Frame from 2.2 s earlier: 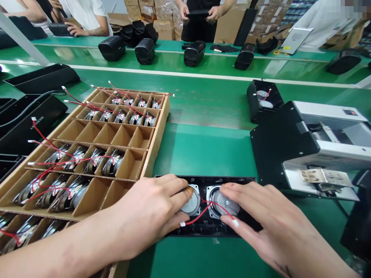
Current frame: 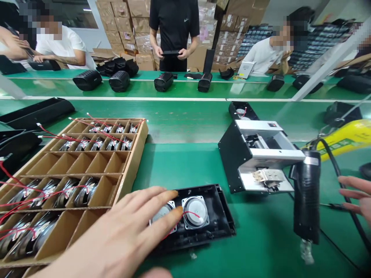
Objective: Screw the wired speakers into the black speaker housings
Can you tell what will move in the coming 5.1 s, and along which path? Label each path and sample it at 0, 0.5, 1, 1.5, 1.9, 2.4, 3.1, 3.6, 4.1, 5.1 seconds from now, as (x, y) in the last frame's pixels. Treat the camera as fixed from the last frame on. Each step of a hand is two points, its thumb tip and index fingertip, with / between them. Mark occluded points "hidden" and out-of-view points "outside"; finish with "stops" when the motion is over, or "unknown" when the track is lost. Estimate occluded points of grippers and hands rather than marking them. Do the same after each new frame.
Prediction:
round silver speaker with red wire: (164, 215) (171, 215) (201, 233) stops
round silver speaker with red wire: (195, 212) (198, 212) (233, 237) stops
black speaker housing: (188, 219) (185, 217) (218, 241) stops
black electric screwdriver: (307, 198) (344, 194) outside hidden hidden hidden hidden outside outside hidden
left hand: (165, 259)/(182, 209) (178, 246)/(198, 214) outside/(236, 245) (210, 268)/(236, 242) (223, 274)/(238, 243) (219, 269)/(236, 245) (225, 274)/(237, 245) (223, 270)/(235, 242) (223, 268)/(235, 242) (230, 277)/(241, 248)

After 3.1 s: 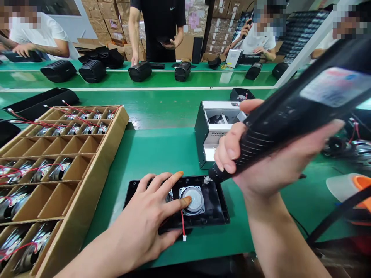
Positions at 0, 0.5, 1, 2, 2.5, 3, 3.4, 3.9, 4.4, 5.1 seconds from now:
black electric screwdriver: hidden (266, 124) (257, 129) hidden hidden hidden hidden hidden hidden hidden
left hand: (179, 226)/(191, 204) (179, 224)/(191, 202) (178, 222)/(191, 203) (182, 227)/(193, 205) (180, 233)/(187, 205) (172, 230)/(187, 206) (171, 232)/(185, 205) stops

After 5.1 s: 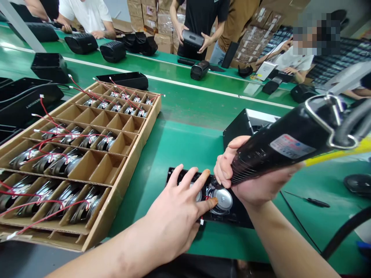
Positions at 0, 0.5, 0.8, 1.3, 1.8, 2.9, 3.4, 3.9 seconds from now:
black electric screwdriver: (275, 151) outside outside outside (322, 141) (290, 142) (282, 143) (267, 150)
left hand: (202, 225)/(218, 201) (189, 215)/(216, 187) (178, 206)/(197, 186) (189, 215)/(205, 197) (191, 214)/(205, 196) (194, 200)/(201, 186) (193, 200)/(200, 187) (191, 199)/(199, 187)

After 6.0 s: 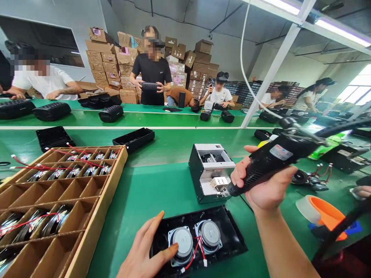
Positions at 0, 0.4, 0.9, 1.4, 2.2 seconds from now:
black electric screwdriver: (270, 161) (263, 154) (275, 163) (195, 182) (177, 185)
left hand: (164, 257)/(177, 240) (167, 273)/(177, 249) outside/(179, 250) outside/(179, 248) outside/(179, 246)
right hand: (304, 165)/(247, 149) (295, 157)/(243, 148) (311, 166)/(252, 145) (212, 176)/(173, 170) (193, 186)/(161, 178)

